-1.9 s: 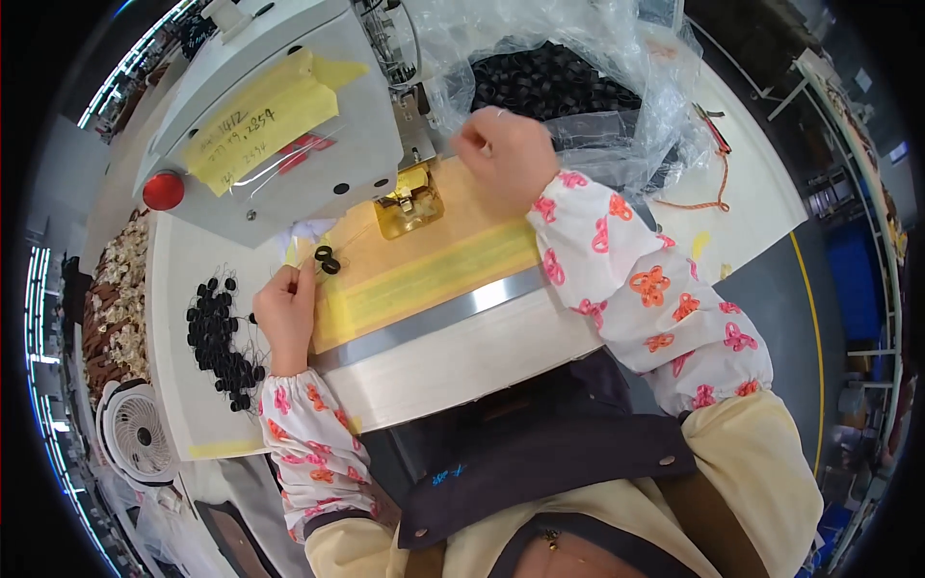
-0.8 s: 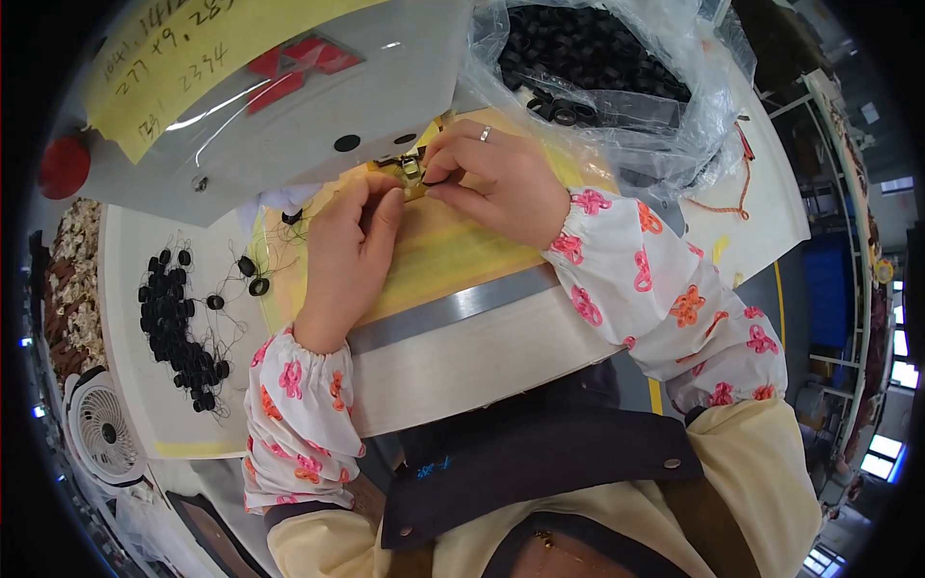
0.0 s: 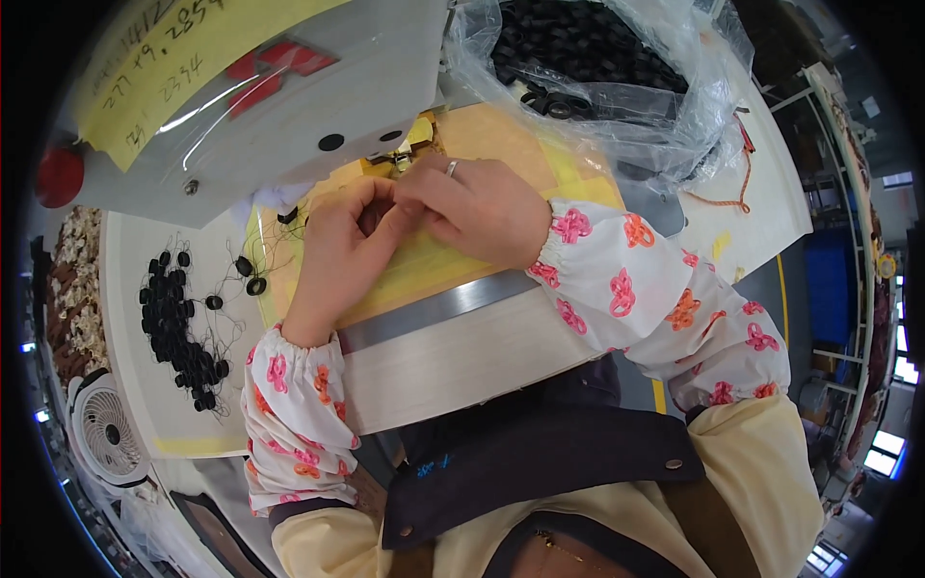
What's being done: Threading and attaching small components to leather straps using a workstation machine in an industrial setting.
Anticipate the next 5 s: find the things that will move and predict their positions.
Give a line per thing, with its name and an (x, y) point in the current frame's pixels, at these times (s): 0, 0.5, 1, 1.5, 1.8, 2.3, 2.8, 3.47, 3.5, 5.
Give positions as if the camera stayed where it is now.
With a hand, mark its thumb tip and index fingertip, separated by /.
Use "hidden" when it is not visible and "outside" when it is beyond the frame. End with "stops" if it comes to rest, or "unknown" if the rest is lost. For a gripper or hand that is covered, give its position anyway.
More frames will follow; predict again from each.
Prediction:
black leather loop: hidden hidden (401, 168) (399, 159) (399, 159) (402, 158) (401, 157) (316, 247) (330, 247) (350, 222)
left hand: (403, 205)/(399, 202) (408, 198)/(397, 201) (398, 180)/(385, 174) (394, 167)/(381, 170) (390, 166)/(374, 172) (396, 163)/(375, 178) (395, 161)/(375, 175) (445, 223)/(453, 211) (444, 222)/(452, 210) (366, 182)/(373, 179)
right hand: (428, 208)/(407, 187) (420, 206)/(408, 184) (424, 170)/(423, 156) (422, 155)/(427, 153) (419, 156)/(425, 149) (419, 153)/(431, 146) (424, 148)/(431, 146) (436, 177)/(446, 172) (434, 177)/(444, 172) (385, 245)/(401, 206)

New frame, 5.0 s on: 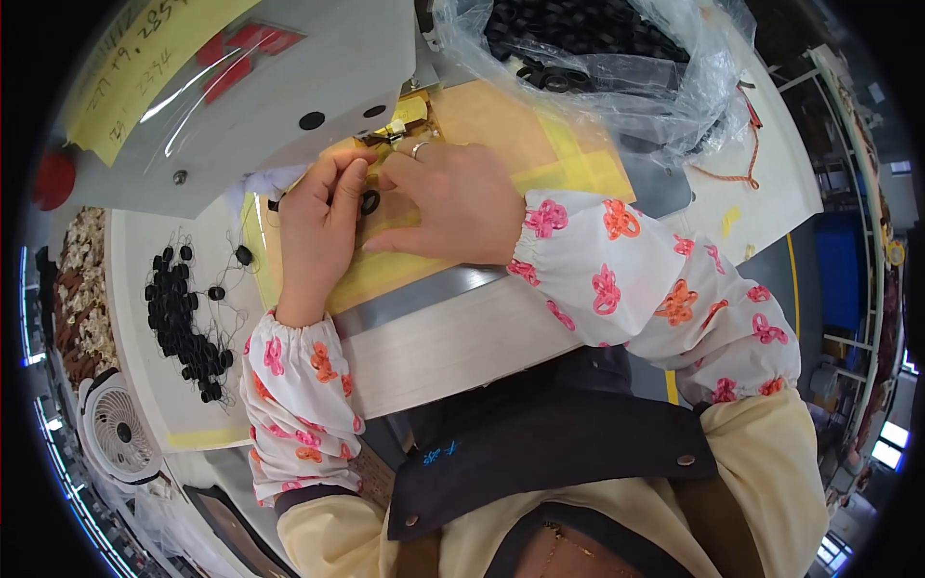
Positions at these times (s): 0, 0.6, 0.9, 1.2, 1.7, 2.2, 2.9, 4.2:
black leather loop: hidden hidden (429, 147) (419, 152) (404, 162) (395, 142) stops
left hand: (362, 164)/(370, 161) (379, 176)/(379, 169) (377, 175)/(377, 169) (396, 196)/(393, 205) (394, 183)/(392, 167) (387, 158)/(376, 161) (386, 161)/(374, 164) (386, 152)/(375, 162)
right hand: (383, 226)/(398, 186) (416, 180)/(409, 167) (427, 159)/(420, 142) (414, 185)/(407, 172) (419, 172)/(419, 152) (420, 142)/(420, 134) (419, 137)/(419, 130) (421, 138)/(427, 131)

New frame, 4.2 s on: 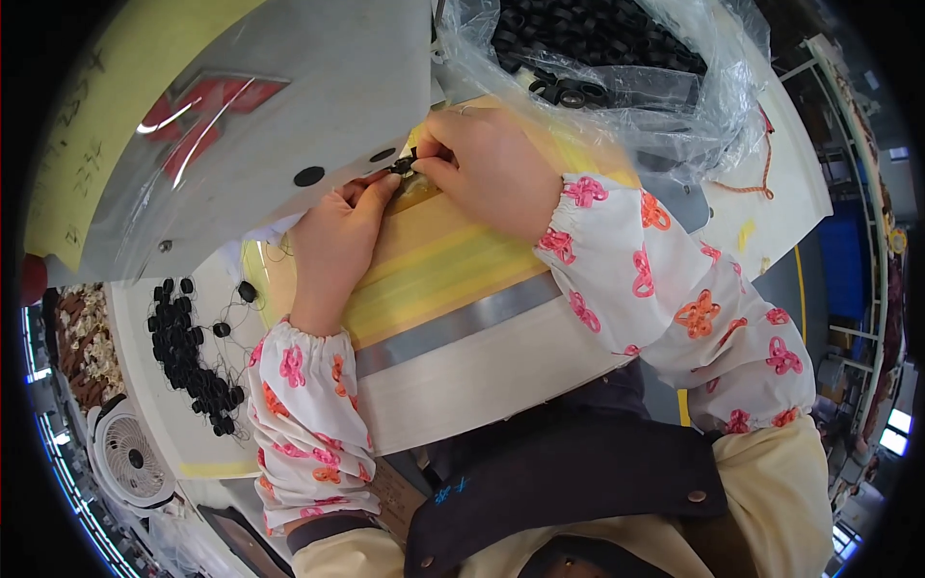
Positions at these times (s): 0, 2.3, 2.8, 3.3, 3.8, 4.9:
black leather loop: (403, 166) (318, 284) stops
left hand: (391, 175)/(379, 185) (409, 446)/(391, 442) (436, 432)/(423, 434) (476, 447)/(465, 446) (460, 431)/(455, 429) (439, 417)/(435, 413)

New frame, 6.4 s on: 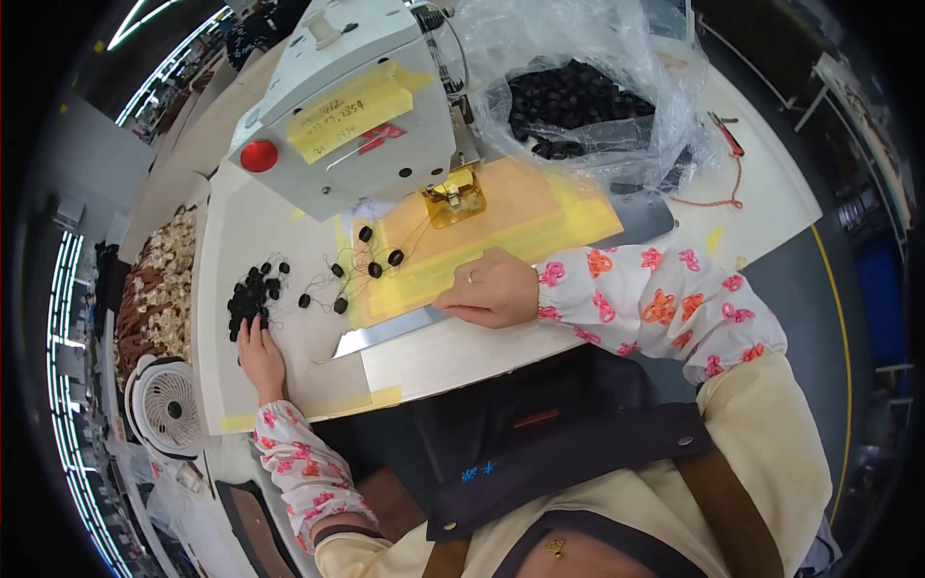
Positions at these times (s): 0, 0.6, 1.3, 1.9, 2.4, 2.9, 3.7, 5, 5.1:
black leather loop: (374, 269) (363, 269) (334, 270) stops
left hand: (265, 331)/(259, 315) (358, 285)/(357, 256) (433, 241)/(426, 216) (458, 211)/(453, 213) (456, 223)/(454, 217) (456, 220)/(452, 217) (447, 236)/(452, 230) (470, 241)/(466, 235) (470, 242)/(464, 235)
right hand: (452, 311)/(446, 307) (455, 329)/(449, 324) (526, 118)/(530, 111) (550, 94)/(545, 80) (539, 105)/(539, 98) (551, 105)/(543, 94) (496, 218)/(497, 198) (473, 242)/(457, 228) (472, 243)/(455, 228)

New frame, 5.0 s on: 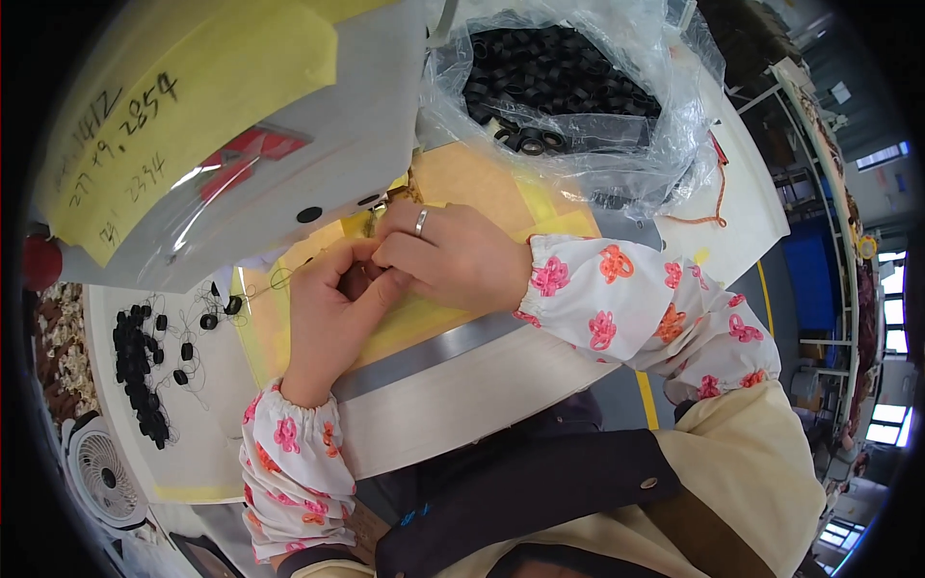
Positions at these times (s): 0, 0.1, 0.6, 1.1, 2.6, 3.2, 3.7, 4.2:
black leather loop: hidden hidden hidden (379, 215) (381, 210) (372, 205) (265, 292) (265, 292)
black leather loop: hidden hidden hidden hidden hidden hidden (408, 236) (390, 235)
left hand: (401, 271)/(392, 257) (399, 269)/(389, 257) (392, 255)/(377, 258) (379, 227)/(367, 222) (369, 218)/(353, 224) (360, 212)/(347, 227) (378, 276)/(385, 257) (374, 250)/(371, 232)
right hand: (403, 268)/(382, 254) (402, 269)/(379, 255) (401, 257)/(391, 238) (399, 218)/(399, 203) (397, 205)/(409, 189) (396, 205)/(410, 194) (397, 259)/(399, 244) (393, 243)/(396, 222)

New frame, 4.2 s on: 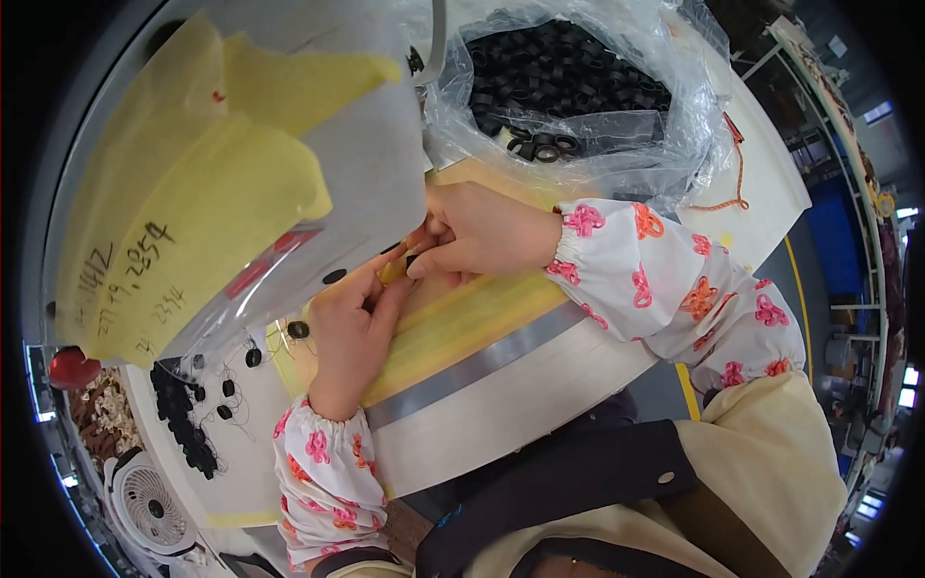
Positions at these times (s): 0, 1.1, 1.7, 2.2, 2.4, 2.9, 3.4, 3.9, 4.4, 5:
black leather loop: (298, 329) (298, 329) (298, 329) (298, 329) (298, 329) (263, 331) (251, 362) stops
black leather loop: (412, 264) (403, 253) (404, 247) (396, 245) (402, 245) (322, 324) (279, 365) stops
black leather loop: hidden hidden hidden hidden hidden hidden hidden hidden (488, 126) (428, 252)
left hand: (399, 278)/(393, 260) (389, 251)/(372, 252) (391, 251)/(373, 260) (386, 250)/(369, 263) (391, 247)/(373, 253) (301, 331)/(296, 354) (382, 263)/(366, 254) (377, 264)/(366, 264) (384, 259)/(377, 268) (404, 270)/(404, 261)
right hand: (416, 270)/(417, 248) (419, 233)/(426, 224) (417, 236)/(426, 222) (411, 235)/(421, 224) (416, 230)/(427, 223) (474, 109)/(480, 98) (504, 104)/(497, 85) (514, 82)/(506, 71) (498, 126)/(482, 107) (437, 250)/(416, 244)

